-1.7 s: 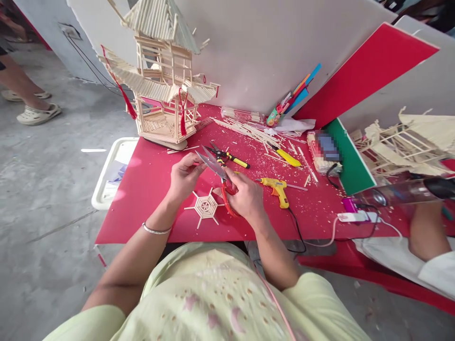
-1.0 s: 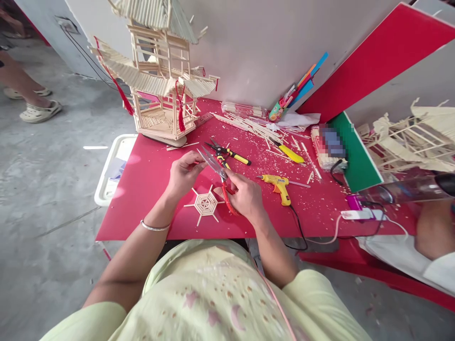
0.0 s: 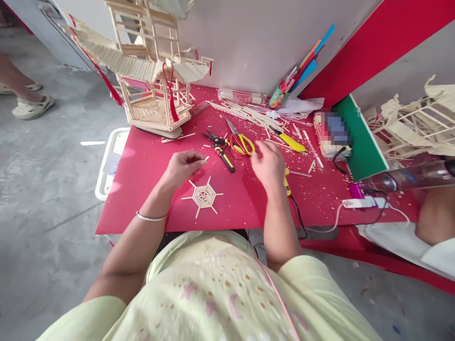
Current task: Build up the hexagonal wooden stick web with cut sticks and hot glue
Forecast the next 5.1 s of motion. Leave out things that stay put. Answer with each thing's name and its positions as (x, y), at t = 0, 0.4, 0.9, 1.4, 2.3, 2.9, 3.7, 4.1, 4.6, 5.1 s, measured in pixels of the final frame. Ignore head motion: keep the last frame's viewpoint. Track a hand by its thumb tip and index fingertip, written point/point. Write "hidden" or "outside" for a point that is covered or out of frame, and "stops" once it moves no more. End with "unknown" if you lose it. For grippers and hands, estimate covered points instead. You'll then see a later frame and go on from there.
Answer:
yellow hot glue gun: (287, 180) (276, 173) (220, 170) (215, 168) (218, 174) (219, 175) (222, 173) (221, 175) (221, 178) (221, 183)
short cut wooden stick: (205, 159) (204, 171) (196, 171) (197, 173) (199, 181) (198, 178) stops
left hand: (210, 163)/(205, 162) (207, 175)/(204, 175) (199, 175)/(196, 176) (198, 175)/(196, 177) (197, 183)/(197, 186) (198, 181)/(198, 183) stops
right hand: (257, 155)/(258, 144) (279, 185)/(281, 182) (224, 185)/(235, 177) (223, 182)/(228, 176) (227, 186)/(229, 181) (228, 186)/(229, 180) (229, 185)/(231, 179) (228, 185)/(231, 179) (230, 186)/(231, 177) (231, 189)/(228, 175)

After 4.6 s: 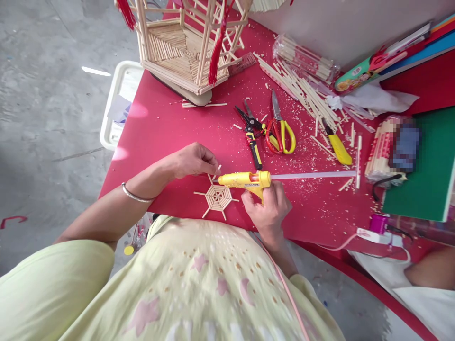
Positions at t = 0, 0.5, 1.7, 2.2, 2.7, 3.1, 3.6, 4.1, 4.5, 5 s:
yellow hot glue gun: (249, 181) (246, 186) (261, 177) (274, 179) (277, 189) stops
short cut wooden stick: (218, 170) (218, 169) (220, 174) (221, 176) (224, 180) (227, 184) stops
left hand: (220, 174)/(216, 174) (220, 174)/(215, 174) (221, 179)/(219, 177) (222, 180)/(218, 178) (220, 182)/(217, 182) (222, 185)/(219, 185) (221, 186)/(220, 187) (224, 185)/(220, 186) (223, 184)/(221, 187) (224, 181)/(222, 184)
right hand: (254, 190)/(258, 180) (253, 193)/(256, 176) (263, 185)/(270, 178) (266, 188)/(275, 184) (248, 206)/(250, 195) (228, 207)/(225, 196) stops

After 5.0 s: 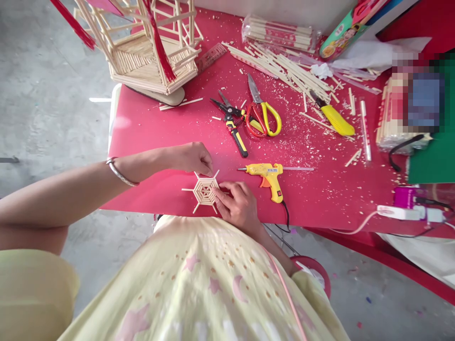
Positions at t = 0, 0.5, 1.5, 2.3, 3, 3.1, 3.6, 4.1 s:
left hand: (207, 174)/(207, 177) (203, 174)/(202, 177) (204, 179)/(203, 181) (198, 179)/(202, 183) (198, 179)/(203, 183) (198, 179)/(203, 183) (203, 170)/(201, 173) (193, 175)/(193, 173)
right hand: (217, 199)/(211, 189) (217, 199)/(211, 189) (218, 201)/(211, 192) (217, 202)/(210, 192) (217, 202)/(209, 192) (218, 202)/(210, 192) (219, 200)/(211, 188) (259, 187)/(257, 174)

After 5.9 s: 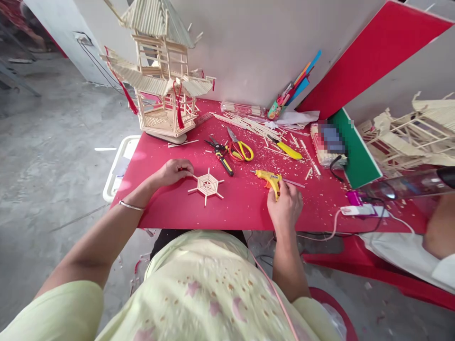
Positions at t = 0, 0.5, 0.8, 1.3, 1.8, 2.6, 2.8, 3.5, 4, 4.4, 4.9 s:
small wooden stick offcut: hidden hidden hidden hidden hidden hidden hidden (216, 147) (210, 164) (204, 170) (199, 172)
left hand: (194, 173)/(193, 175) (188, 167)/(186, 166) (190, 167)/(187, 171) (191, 173)/(192, 175) (210, 174)/(206, 178) (200, 152)/(201, 154) (210, 151)/(212, 150) (211, 146)/(211, 144) (210, 165)/(211, 167) (204, 171)/(201, 174) (198, 169)/(197, 172)
right hand: (270, 189)/(276, 181) (217, 197)/(216, 193) (224, 184)/(224, 178) (221, 187)/(222, 192) (247, 142)/(233, 152) (230, 159)/(228, 161) (232, 138)/(229, 140) (222, 143)/(218, 145) (213, 161)/(210, 162) (204, 168)/(202, 170) (212, 170)/(208, 173)

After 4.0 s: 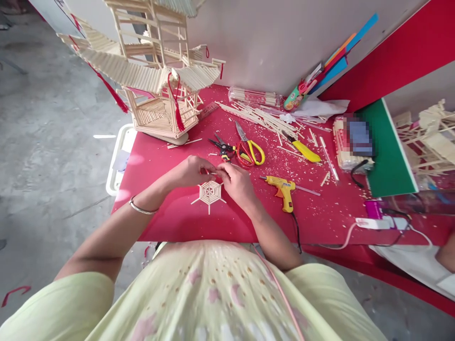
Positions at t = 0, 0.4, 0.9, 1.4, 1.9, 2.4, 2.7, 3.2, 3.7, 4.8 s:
red and yellow scissors: (248, 148) (248, 148) (248, 148) (248, 148) (248, 148) (248, 148) (248, 148) (248, 148) (248, 148) (255, 164)
small wooden stick offcut: (215, 170) (208, 177) (201, 177) (201, 182) (216, 164) (227, 123) stops
longer wooden stick piece: hidden hidden hidden hidden hidden hidden hidden (257, 158) (243, 184) (204, 180)
left hand: (215, 176)/(216, 177) (208, 184)/(205, 185) (201, 178)/(200, 180) (202, 182)/(203, 185) (219, 166)/(215, 168) (232, 133)/(224, 137) (232, 141)/(229, 142) (263, 157)/(259, 161) (248, 192)/(244, 190) (198, 184)/(202, 185)
right hand: (218, 171)/(215, 171) (208, 179)/(206, 180) (218, 182)/(213, 182) (219, 187)/(214, 186) (215, 176)/(218, 162) (283, 149)/(279, 150) (282, 138)/(283, 141) (261, 165)/(254, 164) (271, 190)/(266, 186) (245, 170)/(252, 154)

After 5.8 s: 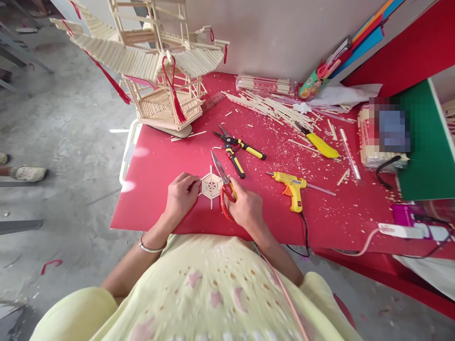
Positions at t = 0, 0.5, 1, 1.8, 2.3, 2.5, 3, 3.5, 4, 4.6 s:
red and yellow scissors: (226, 185) (226, 184) (225, 184) (229, 187) (223, 199) (222, 198) (224, 195) (223, 195) (224, 196) (228, 197)
longer wooden stick piece: (203, 177) (203, 177) (204, 176) (203, 178) (208, 175) (211, 175) (214, 174) (214, 173) (214, 174) (219, 174)
left hand: (197, 181)/(201, 184) (197, 181)/(201, 183) (197, 182)/(201, 184) (195, 181)/(199, 184) (206, 181)/(202, 182) (208, 182)/(204, 183) (208, 179)/(205, 181) (209, 179)/(205, 180) (210, 179)/(206, 180) (211, 182)/(214, 188)
right hand: (224, 193)/(230, 176) (224, 194)/(230, 177) (225, 194)/(230, 177) (226, 196)/(231, 181) (214, 213)/(223, 191) (213, 211)/(220, 191) (214, 208)/(222, 189) (215, 209)/(221, 188) (215, 207)/(220, 188) (225, 205)/(223, 189)

